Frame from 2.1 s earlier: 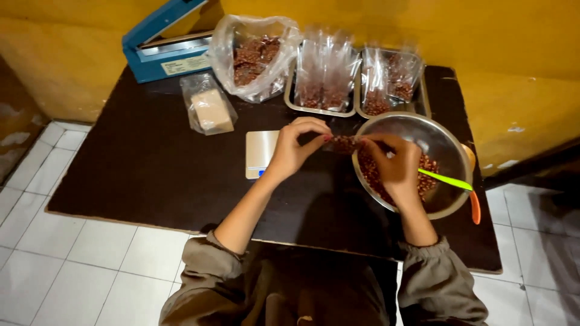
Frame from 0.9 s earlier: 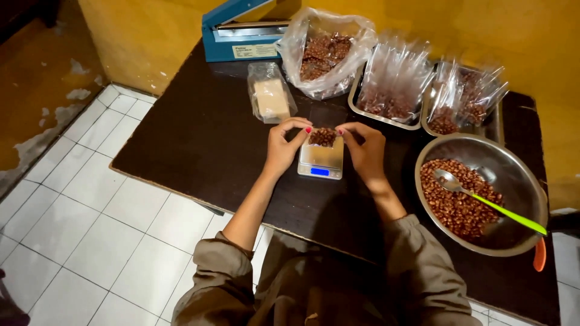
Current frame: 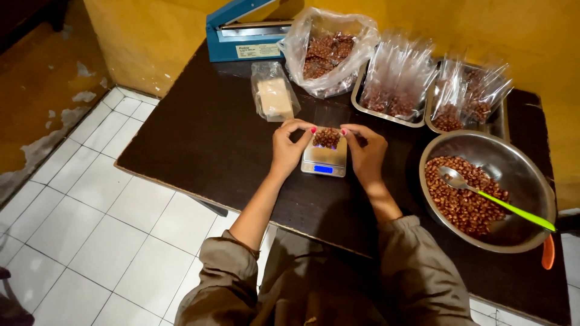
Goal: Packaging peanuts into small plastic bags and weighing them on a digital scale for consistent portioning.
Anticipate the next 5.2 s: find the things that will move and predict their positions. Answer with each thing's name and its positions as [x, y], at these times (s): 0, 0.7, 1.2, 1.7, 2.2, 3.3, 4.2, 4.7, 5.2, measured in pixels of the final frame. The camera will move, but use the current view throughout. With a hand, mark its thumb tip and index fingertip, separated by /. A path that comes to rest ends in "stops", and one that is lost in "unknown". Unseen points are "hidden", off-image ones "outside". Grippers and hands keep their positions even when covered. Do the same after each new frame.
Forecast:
left hand: [314, 130]/[315, 128] [315, 136]/[318, 131] [312, 134]/[313, 127] [305, 126]/[308, 121] [300, 125]/[304, 121] [308, 129]/[310, 126] [311, 136]/[312, 133] [314, 136]/[313, 131] [313, 131]/[314, 129]
right hand: [343, 129]/[341, 126] [341, 133]/[340, 130] [341, 137]/[340, 128] [355, 129]/[352, 127] [364, 126]/[354, 131] [349, 133]/[348, 132] [344, 139]/[344, 140] [341, 140]/[340, 136] [344, 135]/[343, 132]

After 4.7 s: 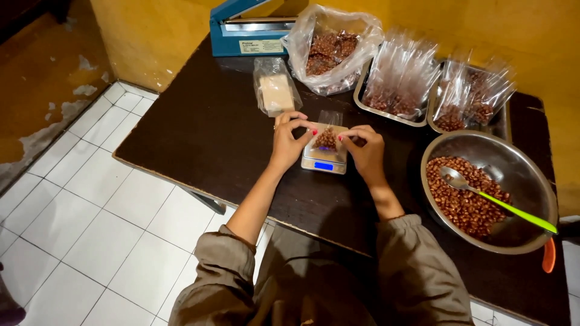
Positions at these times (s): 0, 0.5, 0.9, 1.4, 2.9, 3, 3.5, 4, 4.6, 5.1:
small clear bag of peanuts: [326, 139] [328, 133] [325, 133] [327, 133] [377, 131] [394, 134] [480, 158] [503, 157] [507, 117] [495, 110]
left hand: [315, 133]/[314, 128] [314, 128]/[315, 126] [312, 126]/[313, 122] [317, 127]/[319, 121] [367, 119]/[371, 113] [383, 121]/[386, 115] [472, 139]/[477, 137] [499, 139]/[503, 139] [502, 101]/[505, 103] [488, 95]/[494, 102]
right hand: [341, 138]/[341, 134] [345, 132]/[344, 130] [338, 134]/[337, 127] [338, 132]/[337, 128] [398, 129]/[398, 124] [414, 131]/[415, 127] [503, 161]/[504, 156] [528, 160]/[531, 154] [530, 120]/[530, 114] [513, 112]/[508, 112]

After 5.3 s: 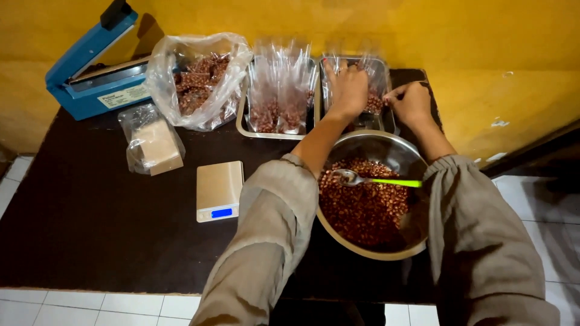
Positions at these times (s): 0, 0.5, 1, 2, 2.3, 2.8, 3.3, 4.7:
left hand: [360, 92]/[363, 100] [361, 94]/[365, 99] [379, 84]/[373, 95] [326, 171]/[330, 177] [271, 170]/[273, 168] [169, 177]/[172, 174] [137, 181]/[143, 178] [140, 176]/[149, 176]
right hand: [386, 97]/[386, 99] [386, 101]/[387, 98] [408, 99]/[406, 94] [357, 183]/[353, 178] [303, 176]/[297, 171] [213, 165]/[207, 161] [181, 168]/[177, 159] [165, 168]/[177, 168]

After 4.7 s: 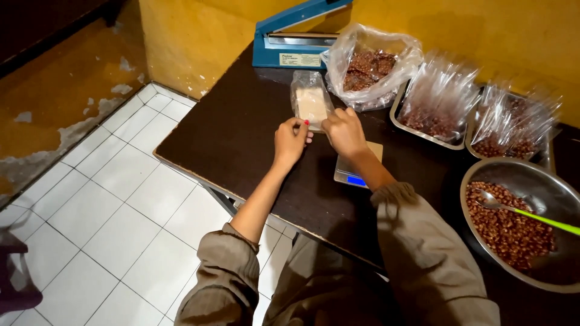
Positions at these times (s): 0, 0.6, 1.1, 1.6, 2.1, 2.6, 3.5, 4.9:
small clear plastic bag: [314, 116] [326, 137] [357, 141] [400, 153] [483, 177] [512, 200] [515, 202] [517, 208]
metal spoon with green handle: [527, 214] [527, 214] [527, 214] [527, 214] [527, 214] [525, 216] [537, 232] outside
left hand: [306, 123]/[308, 126] [320, 128]/[314, 111] [352, 129]/[353, 114] [397, 137]/[398, 132] [483, 161]/[481, 158] [534, 186]/[530, 185] [536, 186]/[529, 182] [534, 205]/[519, 205]
right hand: [318, 125]/[327, 129] [345, 127]/[354, 116] [364, 128]/[363, 123] [405, 144]/[407, 139] [495, 173]/[505, 161] [554, 228]/[564, 221] [555, 241]/[558, 241] outside

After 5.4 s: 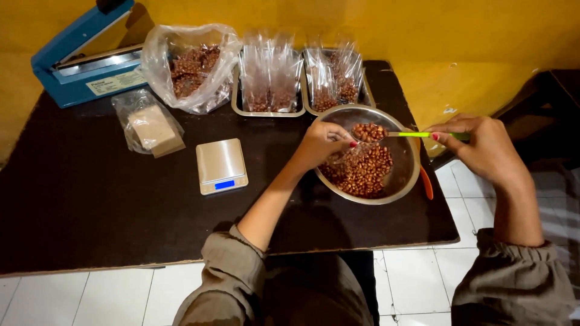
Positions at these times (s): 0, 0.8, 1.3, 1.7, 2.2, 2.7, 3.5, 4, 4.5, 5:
small clear plastic bag: [346, 152] [353, 148] [347, 145] [342, 139] [341, 138] [341, 137] [343, 139] [348, 143] stops
metal spoon with green handle: [407, 134] [402, 123] [430, 114] [391, 147] [373, 148] [372, 152] [369, 154] [406, 131] [412, 114] [406, 110]
left hand: [358, 142]/[353, 145] [354, 143]/[360, 121] [345, 134]/[350, 119] [340, 128]/[346, 122] [341, 126]/[340, 115] [340, 127]/[339, 117] [340, 126]/[340, 118] [340, 134]/[344, 127] [344, 139]/[349, 132] [340, 134]/[353, 128]
right hand: [434, 137]/[430, 129] [430, 125]/[424, 115] [460, 123]/[459, 113] [410, 149]/[408, 144] [390, 150]/[390, 146] [392, 151]/[388, 149] [388, 154]/[383, 151] [430, 132]/[430, 127] [437, 119]/[438, 109] [431, 115]/[431, 104]

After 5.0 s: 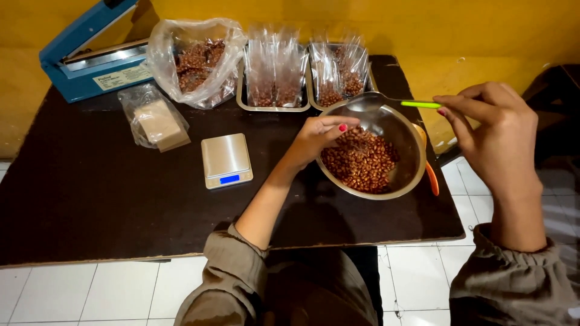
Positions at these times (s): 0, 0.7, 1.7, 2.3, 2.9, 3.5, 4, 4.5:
small clear plastic bag: [353, 139] [352, 134] [359, 136] [359, 135] [327, 128] [235, 133] [218, 145] [224, 151]
metal spoon with green handle: [412, 103] [384, 152] [380, 155] stops
left hand: [345, 127]/[358, 122] [352, 133]/[355, 115] [355, 127]/[356, 114] [348, 124]/[350, 120] [309, 116]/[311, 116] [220, 125]/[221, 122] [202, 135]/[202, 132] [208, 146]/[207, 142]
right hand: [438, 108]/[438, 96] [401, 155]/[403, 153] [371, 133]/[372, 128] [373, 132]/[373, 126] [343, 121]/[340, 116] [247, 124]/[245, 122] [233, 135]/[229, 131] [239, 140]/[235, 135]

